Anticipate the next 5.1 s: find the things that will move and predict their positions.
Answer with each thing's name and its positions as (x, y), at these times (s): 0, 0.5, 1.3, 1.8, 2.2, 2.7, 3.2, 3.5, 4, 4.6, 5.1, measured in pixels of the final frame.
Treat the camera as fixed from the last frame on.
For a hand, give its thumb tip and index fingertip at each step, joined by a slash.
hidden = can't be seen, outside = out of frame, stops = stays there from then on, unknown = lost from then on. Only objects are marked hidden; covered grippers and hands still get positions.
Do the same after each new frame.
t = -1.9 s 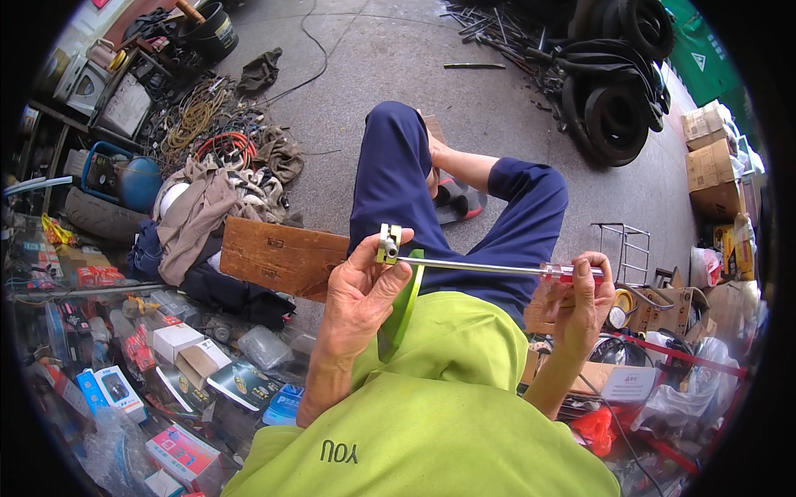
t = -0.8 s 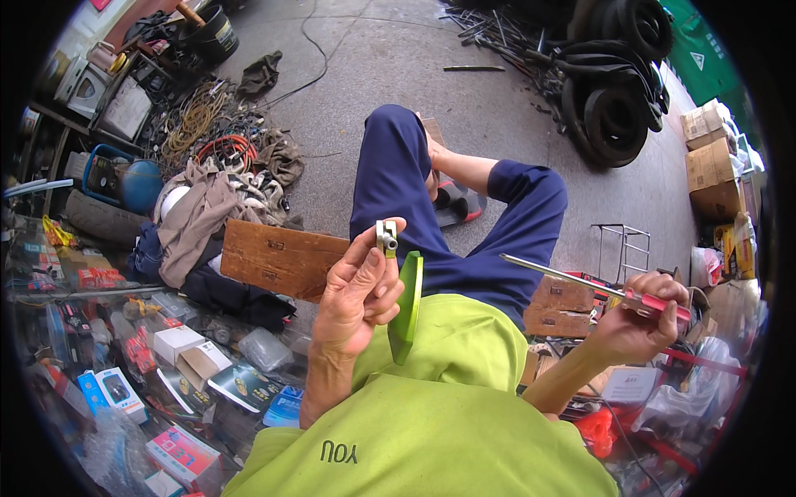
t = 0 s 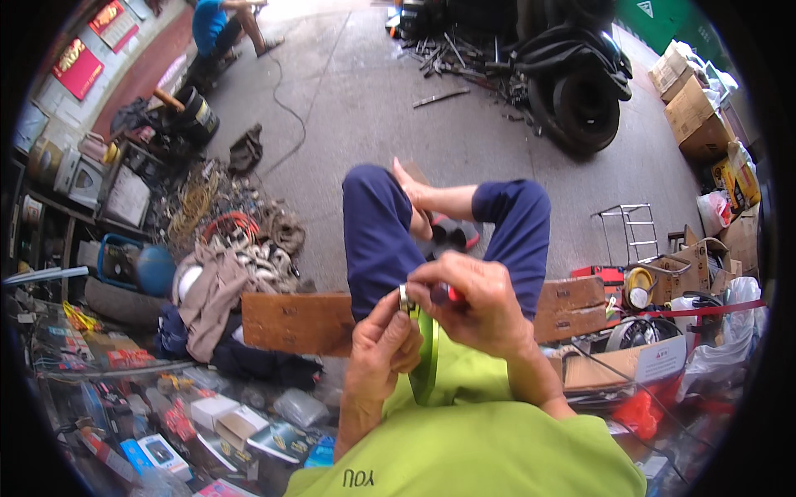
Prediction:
green rear-view mirror with metal stem: (425, 354) (437, 363) (437, 366) (435, 388) (446, 391) (448, 390) (450, 393) (440, 376) (430, 375) (381, 370) (382, 349)
long screwdriver with red handle: (450, 294) (470, 292) (482, 305) (580, 313) (572, 321) (572, 306) (568, 313) (550, 312) (540, 331) (644, 303) (652, 302)
left hand: (402, 312)/(414, 292) (420, 311)/(434, 296) (430, 313)/(443, 302) (361, 296)/(415, 293) (378, 300)/(439, 296) (377, 312)/(444, 301) (373, 314)/(438, 298) (357, 309)/(410, 289) (341, 318)/(395, 297) (322, 287)/(361, 261) (308, 282)/(338, 256)
right hand: (415, 295)/(419, 284) (432, 293)/(439, 280) (440, 299)/(448, 289) (745, 343)/(696, 344) (730, 345)/(679, 355) (731, 306)/(683, 324) (724, 312)/(676, 334) (715, 322)/(687, 253) (595, 364)/(675, 288) (602, 307)/(702, 205) (644, 273)/(690, 238)

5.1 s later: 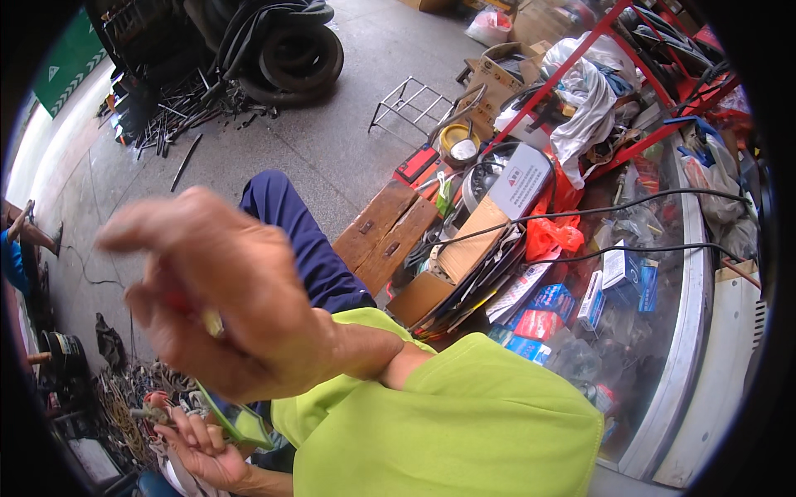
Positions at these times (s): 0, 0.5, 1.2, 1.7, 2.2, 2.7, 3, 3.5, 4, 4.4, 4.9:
green rear-view mirror with metal stem: (244, 425) (255, 423) (260, 418) (252, 415) (249, 410) (218, 398) (195, 374) (190, 303) (311, 204) (385, 217) (434, 180)
long screwdriver with red handle: (187, 311) (249, 342) (256, 326) (248, 321) (254, 307) (158, 346) (160, 313) (275, 245) (358, 221) (429, 240) (470, 168)
left hand: (158, 429)/(156, 396) (183, 420)/(179, 399) (191, 408)/(193, 395) (193, 404)/(185, 381) (188, 394)/(185, 373) (158, 369)/(160, 350) (162, 356)/(165, 339) (133, 265)/(151, 245) (273, 172)/(287, 162) (338, 196)/(346, 200) (393, 262)/(393, 209)
right hand: (151, 302)/(127, 227) (170, 405)/(163, 387) (175, 395)/(174, 380) (172, 390)/(175, 375) (183, 385)/(179, 368) (157, 354)/(148, 342) (148, 332)/(145, 316) (169, 279)/(180, 236) (318, 220)/(325, 209) (411, 204)/(410, 212) (436, 146)/(439, 143)

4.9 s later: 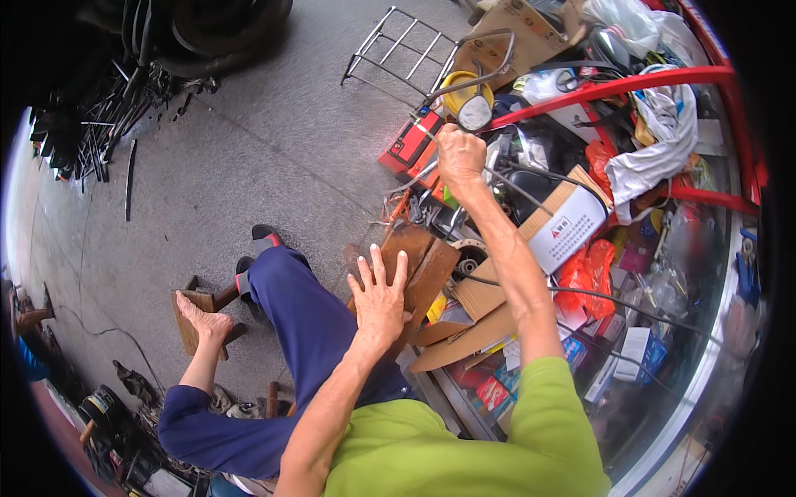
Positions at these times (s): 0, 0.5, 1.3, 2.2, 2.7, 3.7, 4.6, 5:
long screwdriver with red handle: (498, 178) (496, 173) (450, 240) (399, 186) (351, 246) (308, 414) outside outside
round black horn with bracket: hidden hidden hidden (362, 205) (250, 245) (285, 447) (257, 476) outside
left hand: (408, 318)/(400, 252) (410, 321)/(408, 248) (413, 315)/(405, 243) (413, 312)/(404, 241) (297, 320)/(316, 299) (254, 451)/(255, 435) (249, 480)/(245, 470) outside
right hand: (450, 140)/(454, 135) (455, 155)/(458, 154) (412, 227)/(412, 221) (362, 205)/(363, 204) (258, 260)/(259, 254) (308, 457)/(305, 453) outside unknown

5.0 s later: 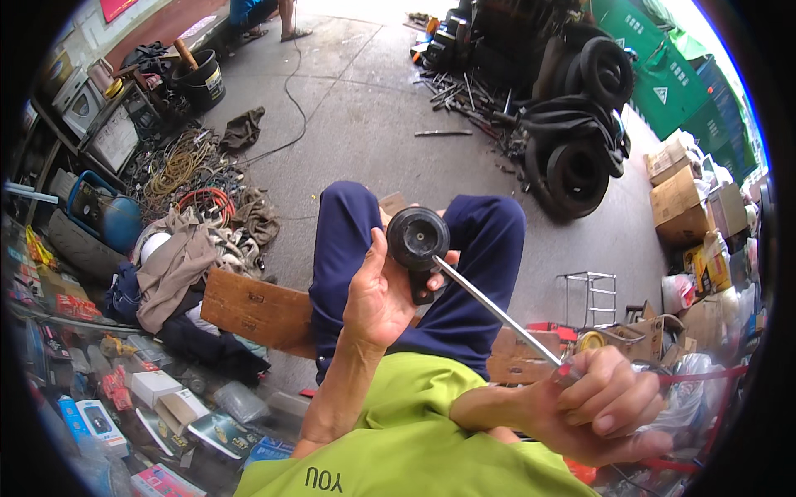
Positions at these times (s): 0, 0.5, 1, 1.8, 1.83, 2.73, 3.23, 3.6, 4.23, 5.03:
long screwdriver with red handle: (541, 348) (544, 347) (466, 285) (510, 316) (510, 319) (436, 284) (441, 293) (546, 344) (528, 381) (528, 384)
round black horn with bracket: (417, 239) (400, 258) (387, 273) (375, 291) (372, 289) (362, 307) (360, 311) (347, 310) (370, 319) (370, 318)
left hand: (369, 225)/(421, 214) (364, 255)/(406, 234) (422, 307)/(330, 228) (377, 317)/(362, 253) (376, 317)/(359, 252) (356, 324)/(345, 269) (387, 343)/(365, 250) (385, 334)/(362, 254) (406, 343)/(389, 271) (413, 344)/(393, 275)
right hand: (664, 450)/(604, 431) (666, 441)/(606, 427) (401, 285)/(405, 261) (563, 266)/(539, 271) (563, 268)/(541, 275) (386, 269)/(386, 282) (386, 269)/(390, 270) (643, 409)/(626, 410) (643, 439)/(635, 434) (632, 449)/(626, 443)

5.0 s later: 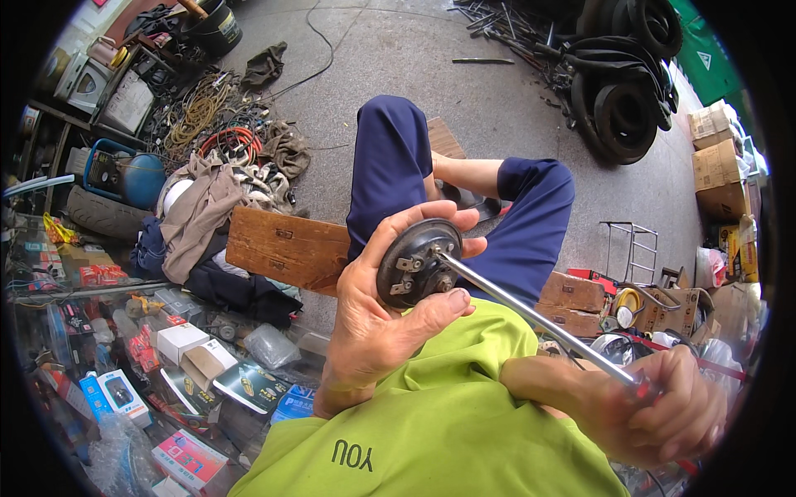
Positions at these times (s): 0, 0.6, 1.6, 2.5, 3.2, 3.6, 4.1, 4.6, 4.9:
long screwdriver with red handle: (591, 355) (587, 354) (583, 353) (585, 370) (590, 376) (584, 372) (581, 342) (515, 284) (530, 287)
round black horn with bracket: (419, 262) (408, 265) (397, 261) (401, 264) (407, 259) (409, 261) (383, 256) (313, 239) (329, 238)
left hand: (474, 300)/(450, 205) (478, 297)/(451, 214) (463, 287)/(424, 197) (473, 301)/(436, 205) (470, 291)/(436, 204) (472, 292)/(439, 206) (456, 280)/(409, 190) (356, 239)/(313, 183) (373, 247)/(328, 182)
right hand: (676, 455)/(673, 447) (681, 438)/(670, 431) (687, 453)/(679, 449) (668, 468)/(667, 471) (663, 476)/(653, 481) (655, 491)/(668, 479) unknown

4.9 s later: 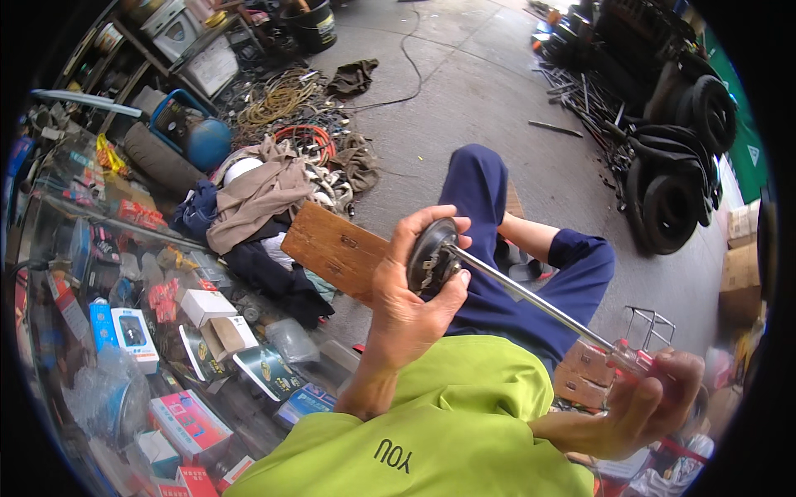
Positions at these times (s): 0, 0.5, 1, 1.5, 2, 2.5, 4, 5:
long screwdriver with red handle: (582, 332) (608, 350) (600, 335) (599, 329) (593, 322) (625, 333) (621, 343) (713, 285)
round black horn with bracket: (433, 258) (455, 266) (455, 265) (447, 261) (438, 255) (466, 261) (485, 276) (376, 235)
left hand: (466, 276)/(448, 212) (485, 294)/(462, 232) (483, 294)/(462, 234) (478, 289)/(455, 230) (473, 283)/(447, 222) (499, 295)/(478, 221) (479, 291)/(498, 229) (392, 230)/(391, 231)
right hand: (655, 383)/(668, 345) (678, 399)/(684, 377) (696, 373)/(691, 342) (683, 372)/(681, 345) (676, 366)/(677, 341) (701, 390)/(701, 348) (685, 393)/(713, 360) (756, 272)/(742, 261)

